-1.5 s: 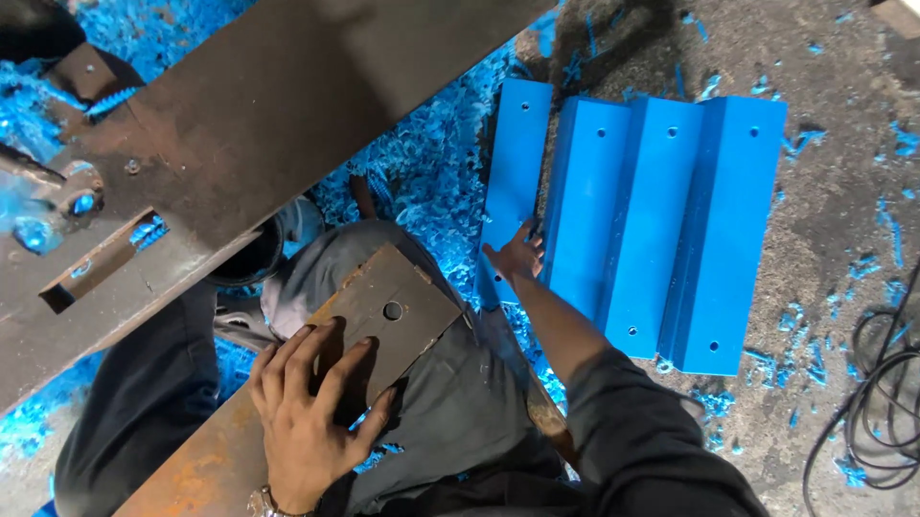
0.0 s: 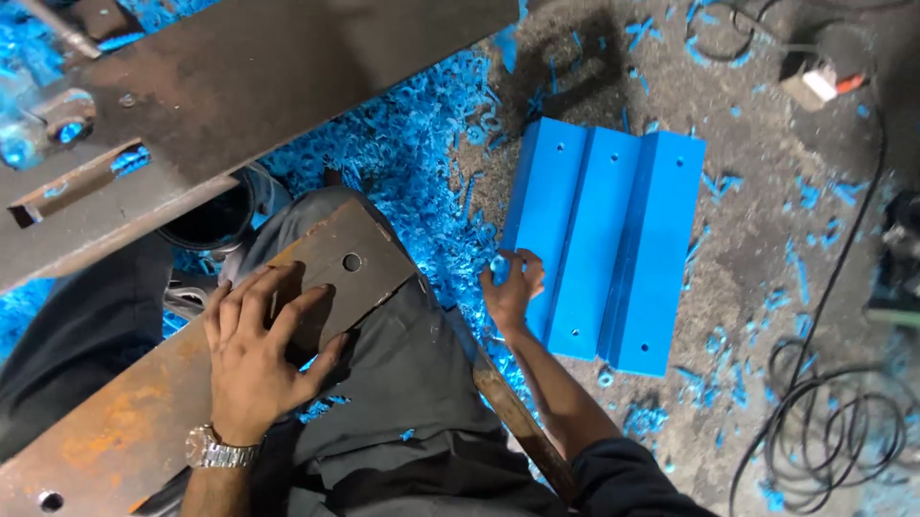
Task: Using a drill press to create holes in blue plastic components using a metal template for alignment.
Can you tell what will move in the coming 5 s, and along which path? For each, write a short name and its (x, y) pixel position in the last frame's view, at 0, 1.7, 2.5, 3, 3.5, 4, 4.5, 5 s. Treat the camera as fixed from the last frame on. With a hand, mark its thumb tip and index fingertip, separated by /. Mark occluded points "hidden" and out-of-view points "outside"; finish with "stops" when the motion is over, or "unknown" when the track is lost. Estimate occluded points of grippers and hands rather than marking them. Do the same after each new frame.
rusty metal template with two holes: (194, 385) (387, 237) (356, 261) (330, 282) (316, 344) (279, 382) (279, 382) (308, 360)
blue plastic plate: hidden outside (194, 472) (264, 421) (267, 431) hidden hidden hidden
left hand: (343, 336)/(322, 289) outside (260, 494)/(143, 431) (324, 433)/(266, 365) outside (130, 501)/(104, 479) (162, 488)/(108, 475) (315, 411)/(277, 344)
right hand: (486, 269)/(503, 253) (456, 238)/(390, 184) unknown

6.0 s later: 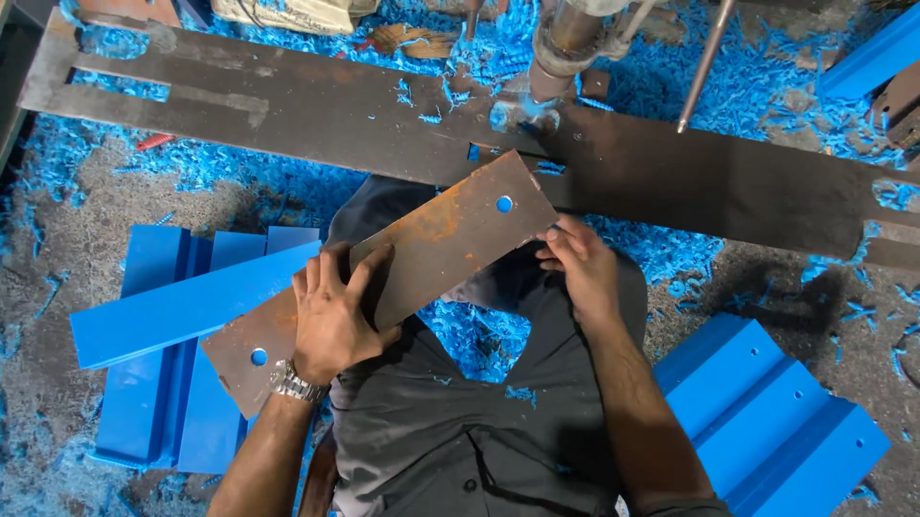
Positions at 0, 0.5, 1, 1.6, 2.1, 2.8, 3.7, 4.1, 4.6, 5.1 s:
rusty metal template with two holes: (385, 280) (385, 287) (390, 281) (410, 258) (430, 215) stops
drill press feed handle: (706, 65) (706, 65) (782, 62) (704, 42) (715, 63) (727, 89) (711, 76) (707, 66) stops
left hand: (395, 332)/(385, 246) (402, 338)/(390, 250) (439, 317)/(436, 225) (460, 286)/(458, 194) (501, 225)/(479, 134) (520, 207)/(493, 119) stops
right hand: (555, 231)/(554, 224) (755, 47)/(763, 36) (676, 24)/(690, 16) (911, 97)/outside unknown

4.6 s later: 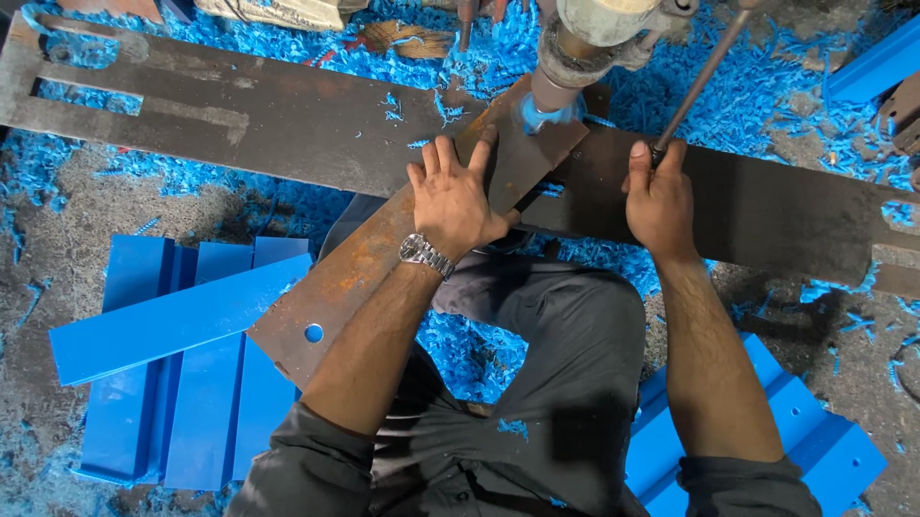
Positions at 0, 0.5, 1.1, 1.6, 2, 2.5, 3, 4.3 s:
drill press feed handle: (703, 80) (700, 78) (695, 74) (699, 66) (703, 62) (705, 43) (713, 22) (795, 79)
right hand: (635, 148)/(650, 154) (633, 140)/(654, 144) (632, 127)/(659, 127) (635, 115)/(667, 111) (638, 102)/(678, 96) (644, 81)/(696, 70) (658, 73)/(709, 48) (788, 40)/(783, 9)

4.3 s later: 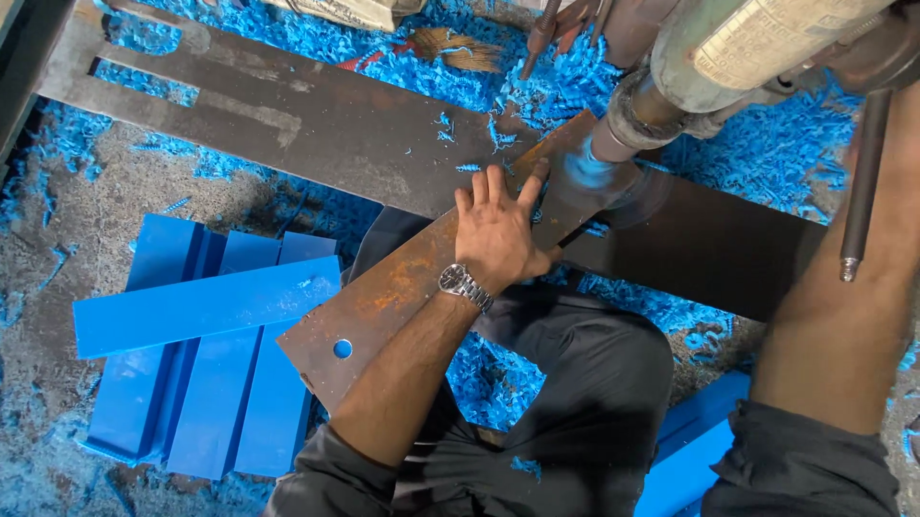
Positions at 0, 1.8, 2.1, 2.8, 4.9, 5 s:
drill press feed handle: (867, 144) hidden hidden (800, 140) (829, 159) (845, 83)

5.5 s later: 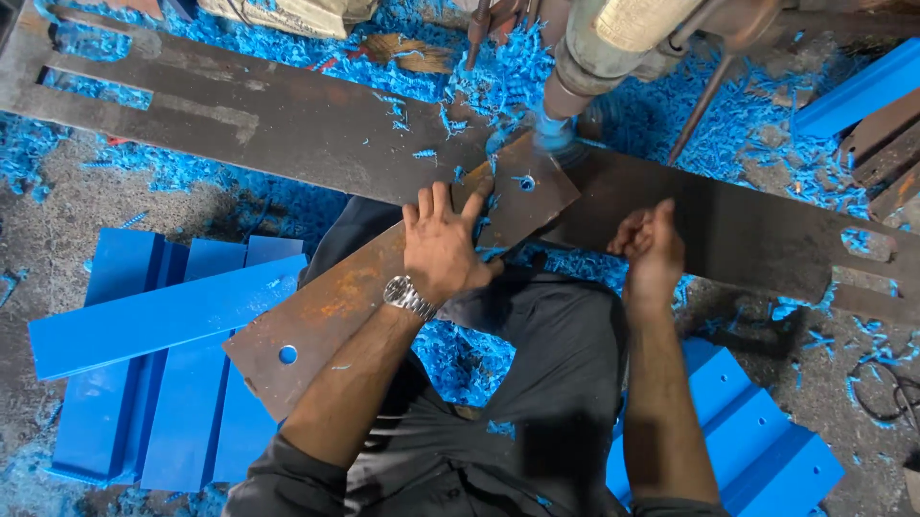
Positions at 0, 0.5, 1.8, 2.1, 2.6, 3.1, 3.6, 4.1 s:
rusty metal template with two holes: (407, 270) (381, 348) (370, 346) (375, 346) (365, 343) (365, 342) (364, 354) (308, 272)
left hand: (496, 266)/(486, 177) (460, 381)/(476, 294) (510, 430)/(538, 366) (567, 408)/(604, 377) (562, 384)/(599, 375) (553, 396)/(593, 379) (420, 415)/(454, 325) (343, 340)/(415, 266)
right hand: (669, 206)/(638, 231) (552, 295)/(524, 273) (570, 313)/(551, 314) (552, 326)/(549, 314) (543, 330)/(545, 308) (538, 329)/(542, 305) (539, 321)/(520, 306) (499, 292)/(482, 277)

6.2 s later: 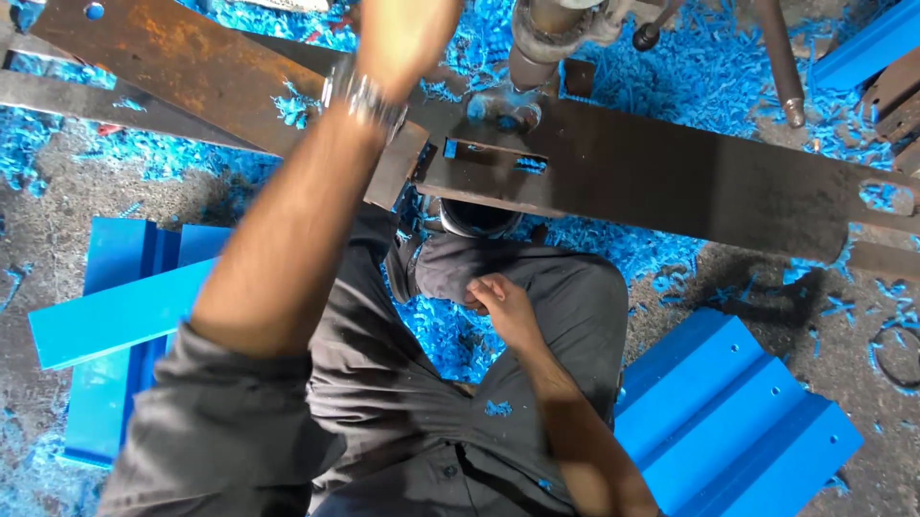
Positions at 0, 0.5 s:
right hand: (475, 284)/(472, 286) (554, 322)/(557, 315)

